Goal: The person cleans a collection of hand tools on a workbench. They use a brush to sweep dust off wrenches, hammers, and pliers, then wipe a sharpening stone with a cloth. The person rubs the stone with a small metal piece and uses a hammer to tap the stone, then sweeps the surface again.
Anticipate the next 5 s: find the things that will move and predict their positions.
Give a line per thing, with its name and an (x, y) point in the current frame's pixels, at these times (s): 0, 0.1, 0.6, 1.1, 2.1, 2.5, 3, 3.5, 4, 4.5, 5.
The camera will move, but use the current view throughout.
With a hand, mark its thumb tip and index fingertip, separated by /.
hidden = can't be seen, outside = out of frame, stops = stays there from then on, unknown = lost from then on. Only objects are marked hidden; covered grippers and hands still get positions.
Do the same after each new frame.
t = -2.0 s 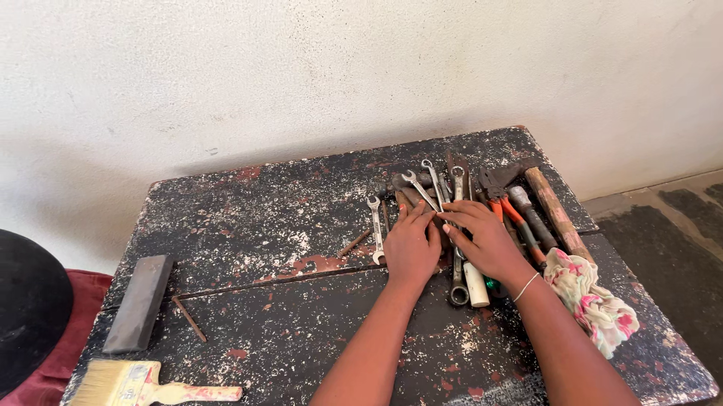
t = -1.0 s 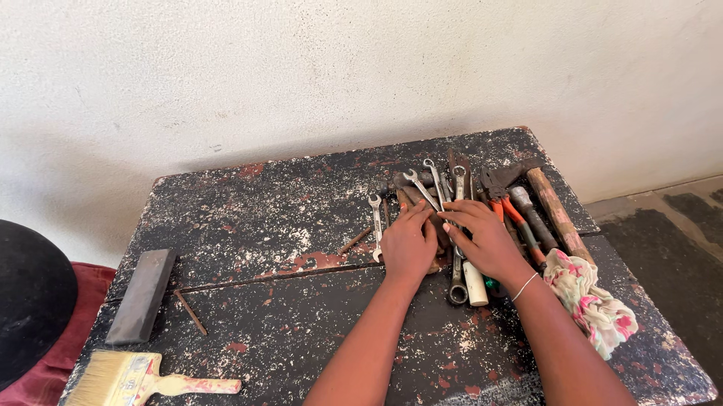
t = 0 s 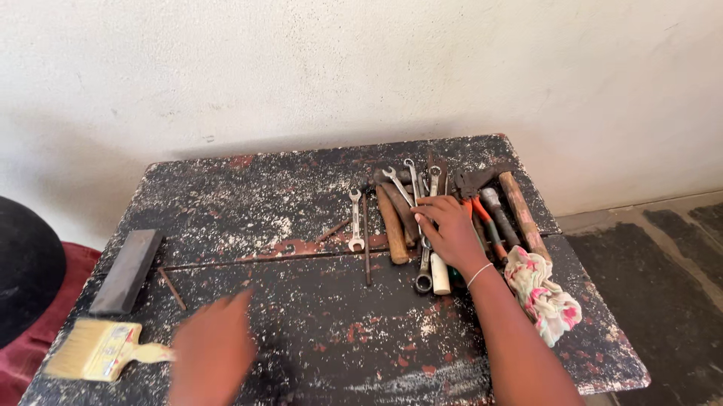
pale yellow paintbrush: (120, 351) (120, 351) (199, 300) (447, 206) (422, 164) (414, 204) (393, 195) (420, 178) (397, 187) (423, 173) (452, 171)
left hand: (245, 332)/(250, 290) (216, 387)/(206, 347) (219, 322)/(210, 307) (483, 305)/(501, 294) (461, 333)/(464, 331) (462, 337)/(464, 334) (460, 340)/(460, 334) (460, 346)/(460, 340) (456, 347)/(457, 340) (459, 342)/(460, 338) (462, 341)/(469, 338)
right hand: (419, 218)/(416, 211) (419, 217)/(416, 211) (414, 216)/(426, 179) (440, 214)/(455, 188) (407, 161)/(419, 145) (400, 225)/(401, 210) (392, 205)/(390, 190) (412, 182)/(407, 172) (393, 195)/(394, 184) (422, 178)/(422, 165) (445, 182)/(453, 177)

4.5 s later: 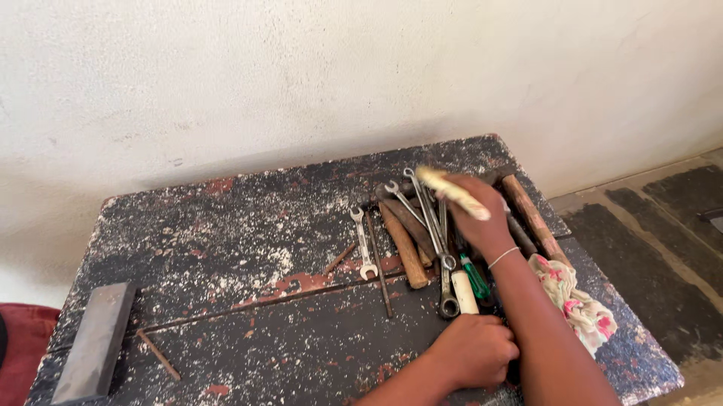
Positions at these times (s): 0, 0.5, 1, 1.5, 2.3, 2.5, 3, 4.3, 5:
pale yellow paintbrush: (450, 191) (475, 184) (510, 172) (527, 182) (529, 217) (564, 207) (576, 209) (518, 175) (564, 178)
left hand: (499, 368)/(498, 363) (502, 368)/(508, 363) (500, 363)/(516, 360) (502, 361)/(517, 360) (503, 357)/(517, 358) (502, 358)/(516, 359) (503, 356)/(516, 356) (503, 355)/(519, 359) (506, 349)/(516, 354)
right hand: (444, 194)/(443, 180) (465, 195)/(471, 189) (492, 176)/(498, 163) (515, 192)/(524, 192) (523, 222)/(528, 211) (557, 214)/(563, 209) (566, 211)/(584, 209) (505, 174)/(512, 159) (550, 179)/(566, 171)

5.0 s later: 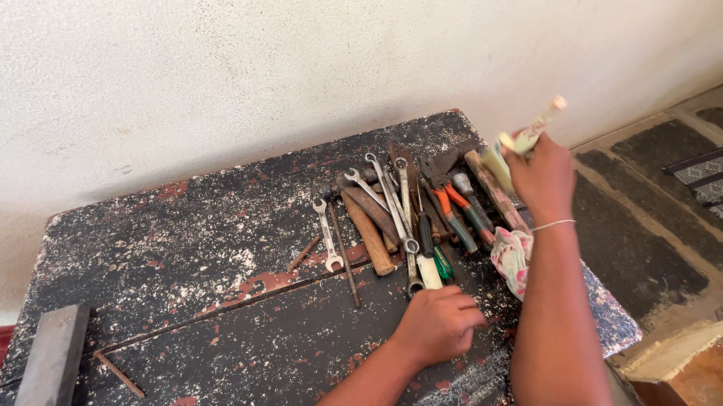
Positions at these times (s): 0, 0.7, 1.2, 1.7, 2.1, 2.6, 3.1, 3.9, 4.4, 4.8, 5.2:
pale yellow paintbrush: (515, 147) (504, 178) (498, 190) (383, 215) (379, 200) (375, 209) (361, 242) (366, 253) (372, 251) (374, 200) (376, 194)
left hand: (468, 322)/(478, 326) (359, 238)/(353, 222) (347, 241)/(352, 223) (325, 252)/(328, 226) (313, 255)/(323, 228) (286, 221)/(290, 218) (266, 233)/(288, 217) (263, 234)/(295, 220) (269, 231)/(301, 220) (280, 228)/(307, 219) (287, 224)/(310, 219)
right hand: (502, 149)/(517, 139) (495, 178)/(488, 162) (490, 198)/(478, 178) (379, 233)/(367, 210) (363, 210)/(359, 191) (371, 222)/(364, 198) (360, 255)/(343, 238) (365, 273)/(342, 257) (379, 260)/(357, 241) (374, 213)/(369, 192) (369, 206)/(370, 184)

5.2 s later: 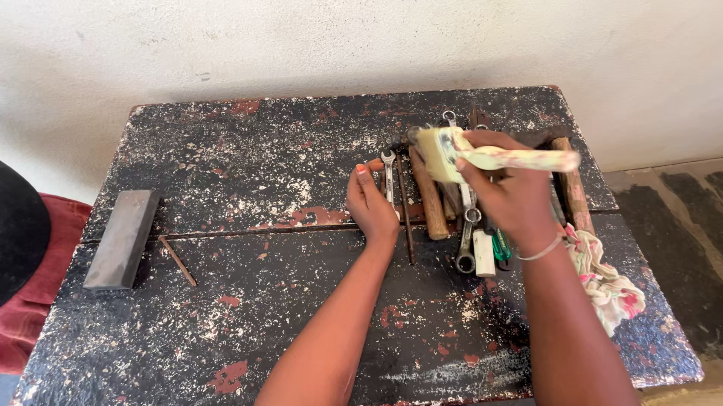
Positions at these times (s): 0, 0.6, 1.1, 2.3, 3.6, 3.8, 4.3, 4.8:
pale yellow paintbrush: (469, 156) (474, 165) (478, 201) (449, 165) (461, 177) (462, 165) (507, 146) (536, 149)
left hand: (360, 168)/(381, 169) (360, 168)/(380, 171) (363, 170)/(383, 174) (401, 174)/(404, 175) (394, 173)/(392, 164) (395, 173)/(394, 164) (414, 178)/(412, 175) (443, 207)/(449, 190)
right hand: (458, 167)/(466, 143) (471, 173)/(469, 157) (471, 196)/(461, 180) (440, 165)/(440, 147) (448, 181)/(447, 159) (454, 172)/(455, 154) (487, 143)/(491, 125) (522, 142)/(524, 132)

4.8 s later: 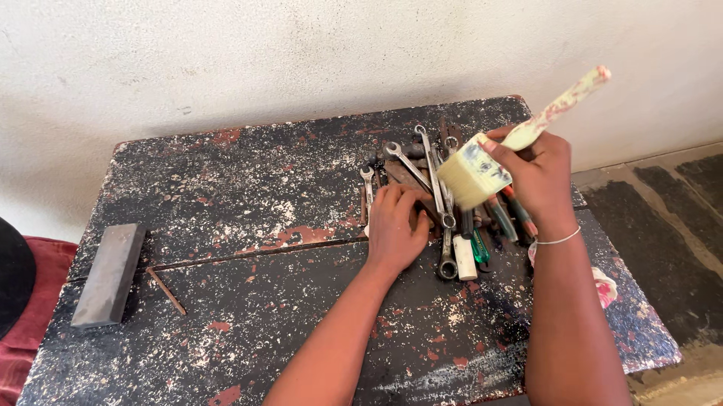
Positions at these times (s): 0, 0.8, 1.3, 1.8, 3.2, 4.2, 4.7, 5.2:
pale yellow paintbrush: (499, 153) (524, 183) (515, 166) (477, 163) (446, 220) (450, 220) (479, 153) (490, 167)
left hand: (421, 215)/(425, 199) (431, 224)/(440, 207) (429, 222)/(440, 203) (407, 208)/(414, 183) (387, 198)/(394, 187) (382, 196)/(391, 190) stops
right hand: (486, 148)/(487, 139) (515, 172)/(532, 168) (509, 157)/(512, 154) (469, 152)/(471, 144) (436, 229)/(428, 213) (455, 233)/(438, 213) (484, 158)/(484, 135) (481, 164)/(479, 152)

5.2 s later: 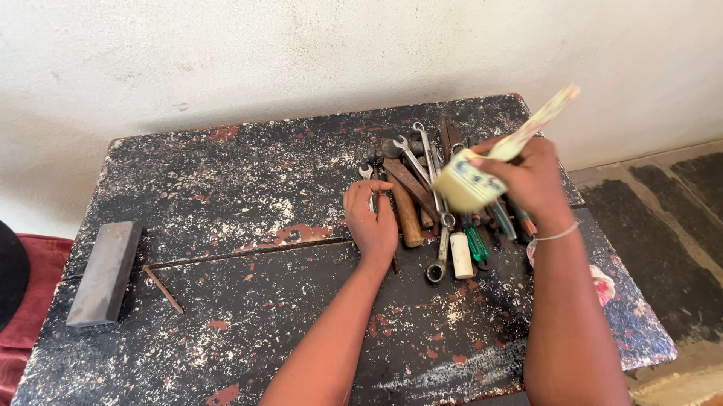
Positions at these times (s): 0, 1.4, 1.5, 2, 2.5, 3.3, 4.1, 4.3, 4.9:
pale yellow paintbrush: (489, 165) (314, 195) (248, 233) (105, 364) (48, 305) (115, 302) (115, 314) stops
gray rectangular sharpening stone: (105, 274) (105, 274) (105, 274) (105, 274) (105, 274) (105, 274) (105, 274) (105, 274) (156, 257)
rusty metal hex key: (164, 290) (164, 290) (164, 290) (164, 290) (164, 290) (164, 290) (197, 256) (208, 257) (228, 254)
left hand: (380, 196)/(388, 190) (306, 184)/(279, 167) (237, 217)/(191, 189) (84, 356)/(58, 345) (32, 289)/(15, 279) (117, 295)/(89, 287) (224, 264)/(205, 247) (230, 266)/(221, 248) (202, 249)/(173, 237)
right hand: (480, 162)/(478, 149) (419, 183)/(409, 171) (419, 177)/(419, 170) (426, 179)/(424, 179) (423, 183)/(417, 181) (463, 154)/(457, 158) (484, 147)/(475, 151) (485, 149)/(473, 151) (481, 152)/(471, 156)

